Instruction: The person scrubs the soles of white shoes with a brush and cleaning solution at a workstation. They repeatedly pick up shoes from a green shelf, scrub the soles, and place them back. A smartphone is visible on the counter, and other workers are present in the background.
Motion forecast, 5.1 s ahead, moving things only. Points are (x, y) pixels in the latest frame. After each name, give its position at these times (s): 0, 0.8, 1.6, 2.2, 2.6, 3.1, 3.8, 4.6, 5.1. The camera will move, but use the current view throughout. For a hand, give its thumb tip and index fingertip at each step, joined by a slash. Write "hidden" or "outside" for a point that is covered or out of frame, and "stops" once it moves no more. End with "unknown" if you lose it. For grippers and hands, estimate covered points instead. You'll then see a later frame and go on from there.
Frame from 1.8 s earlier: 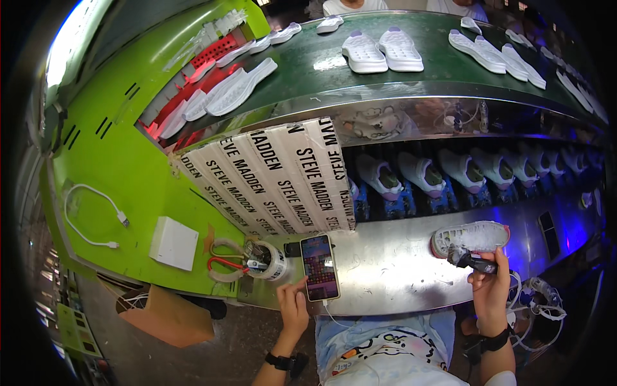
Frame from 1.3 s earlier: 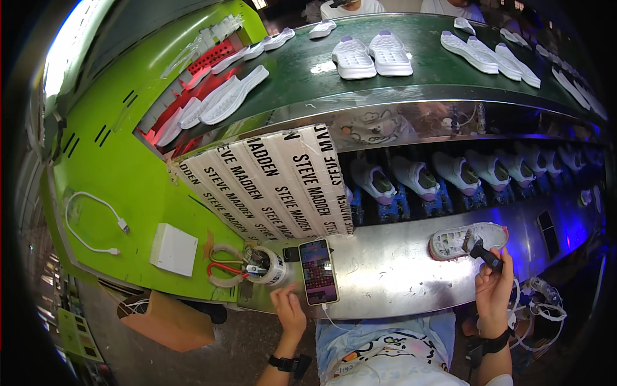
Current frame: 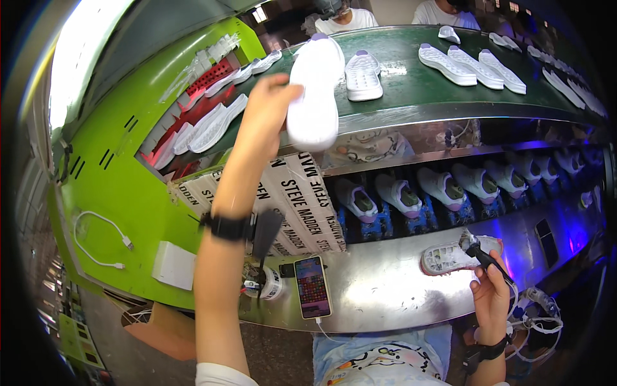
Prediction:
black brush with feed tube: (485, 259) (402, 303) (425, 290) (412, 313) (429, 320) (471, 304) (489, 301) (424, 317) (440, 307)
white shoe sole: (314, 95) (385, 268) (390, 290) (394, 273) (424, 291) (415, 238) (228, 107) stops
white shoe sole: (363, 76) (363, 76) (363, 76) (363, 76) (363, 76) (363, 76) (372, 212) (412, 283) (411, 287)
left hand: (300, 86)/(294, 82) (364, 266)/(390, 260) (373, 288)/(401, 279) (376, 265)/(410, 265) (408, 279)/(418, 282) (388, 217)/(424, 218) (340, 222)/(345, 208) (392, 273)/(415, 275) (386, 279)/(416, 275)
right hand: (492, 267)/(489, 251) (399, 312)/(391, 300) (414, 304)/(411, 290) (409, 327)/(400, 329) (421, 328)/(414, 327) (485, 301)/(472, 307) (481, 312)/(481, 293) (418, 331)/(406, 319) (436, 316)/(430, 304)

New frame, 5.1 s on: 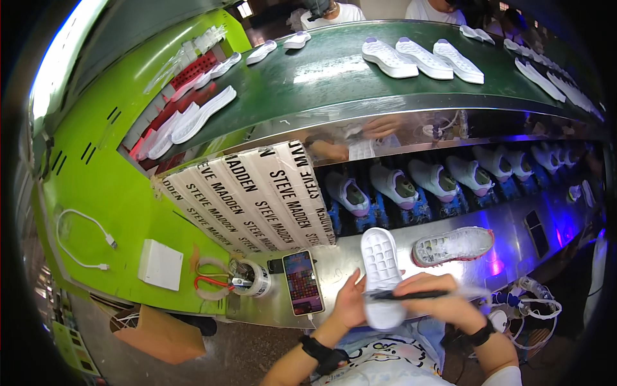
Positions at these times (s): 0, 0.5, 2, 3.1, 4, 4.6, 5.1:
black brush with feed tube: (410, 295) (387, 319) (482, 265) (400, 316) (412, 309) (443, 306) (461, 295)
white shoe sole: (382, 278) (373, 268) (217, 103) stops
white shoe sole: (389, 59) (389, 59) (370, 61) (374, 263) (391, 267) (420, 259) (432, 276)
left hand: (358, 271)/(388, 267) (355, 263)/(385, 252) (364, 69)/(348, 72) (349, 264)/(378, 257) (367, 269)/(394, 255) (396, 249)/(424, 254) (430, 259)/(432, 269)
right hand: (407, 305)/(400, 294) (384, 313)/(375, 309) (477, 275)/(475, 258) (397, 326)/(384, 318) (402, 319)/(396, 307) (431, 311)/(422, 312) (452, 302)/(444, 302)

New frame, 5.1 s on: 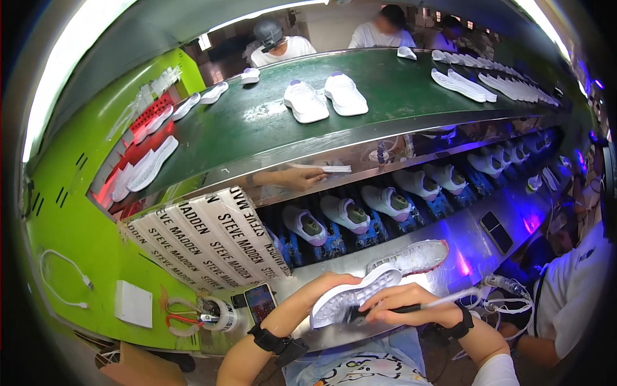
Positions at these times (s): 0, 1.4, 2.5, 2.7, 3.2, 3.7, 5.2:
black brush with feed tube: (390, 310) (375, 316) (384, 297) (365, 318) (395, 304) (406, 304) (402, 302)
white shoe sole: (355, 295) (189, 143) stops
white shoe sole: (306, 101) (356, 293) (351, 278) (346, 281) (359, 268) (383, 281) (197, 141)
white shoe sole: (345, 95) (345, 95) (345, 95) (345, 95) (345, 95) (345, 95) (377, 282)
left hand: (358, 279)/(365, 287) (337, 290)/(356, 281) (334, 281)/(356, 263) (328, 281)/(355, 267) (339, 264)/(373, 262) (378, 266)/(385, 276) (361, 281)/(379, 276)
right hand: (381, 318)/(373, 318) (369, 324)/(361, 313) (381, 307)/(372, 299) (360, 325)/(354, 315) (388, 306)/(378, 310) (395, 313)/(387, 310) (394, 312)/(386, 302)

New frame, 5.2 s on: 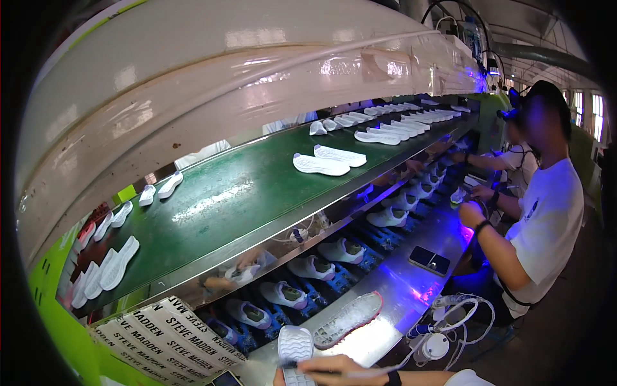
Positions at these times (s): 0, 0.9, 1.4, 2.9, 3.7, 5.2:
black brush with feed tube: (316, 370) (346, 366) (323, 362) (365, 333) (379, 304) (376, 323)
white shoe sole: (296, 357) (301, 373) (285, 354) (304, 346) (119, 279) (119, 279)
left hand: (282, 359)/(301, 350) (306, 351)/(318, 355) (272, 358)/(288, 342) (311, 336)/(321, 334) outside outside
right hand: (311, 380)/(302, 373) (339, 376)/(325, 374) (309, 371)/(303, 364) (352, 337)/(349, 340) (404, 313)/(394, 315) (391, 325)/(379, 324)

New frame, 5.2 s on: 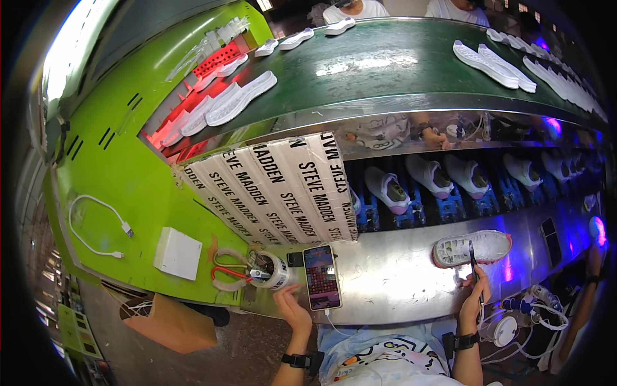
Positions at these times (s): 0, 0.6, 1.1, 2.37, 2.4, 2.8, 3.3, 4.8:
black brush with feed tube: (473, 264) (474, 266) (472, 274) (474, 278) (474, 279) (475, 279) (477, 282) (486, 284)
left hand: (289, 293)/(294, 286) (295, 286)/(297, 279) (296, 286)/(302, 281) (308, 290)/(316, 283) (309, 290)/(317, 283) (306, 288)/(307, 275) (300, 289)/(303, 280) (307, 295)/(317, 292)
right hand: (483, 276)/(474, 268) (480, 277)/(472, 268) (466, 284)/(466, 278) (471, 285)/(470, 281) (471, 285)/(470, 281) (472, 287)/(472, 281) (474, 289)/(474, 285) (485, 293)/(483, 283)

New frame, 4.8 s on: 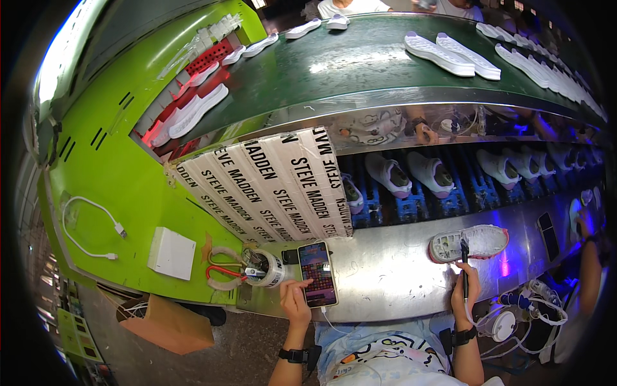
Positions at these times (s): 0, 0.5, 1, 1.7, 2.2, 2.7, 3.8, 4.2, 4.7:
black brush with feed tube: (465, 267) (466, 269) (468, 271) (469, 273) (470, 274) (471, 276) (473, 279) stops
left hand: (297, 286)/(306, 284) (301, 283)/(300, 271) (300, 283)/(299, 270) (295, 279)/(295, 265) (293, 284)/(294, 272) (292, 284)/(299, 276) (298, 284)/(303, 275) (295, 285)/(302, 278) (292, 286)/(300, 280)
right hand: (464, 275)/(461, 267) (464, 277)/(462, 267) (467, 279)/(464, 269) (466, 281)/(465, 271) (466, 283)/(466, 274) (465, 283)/(467, 275) (467, 287)/(468, 279) stops

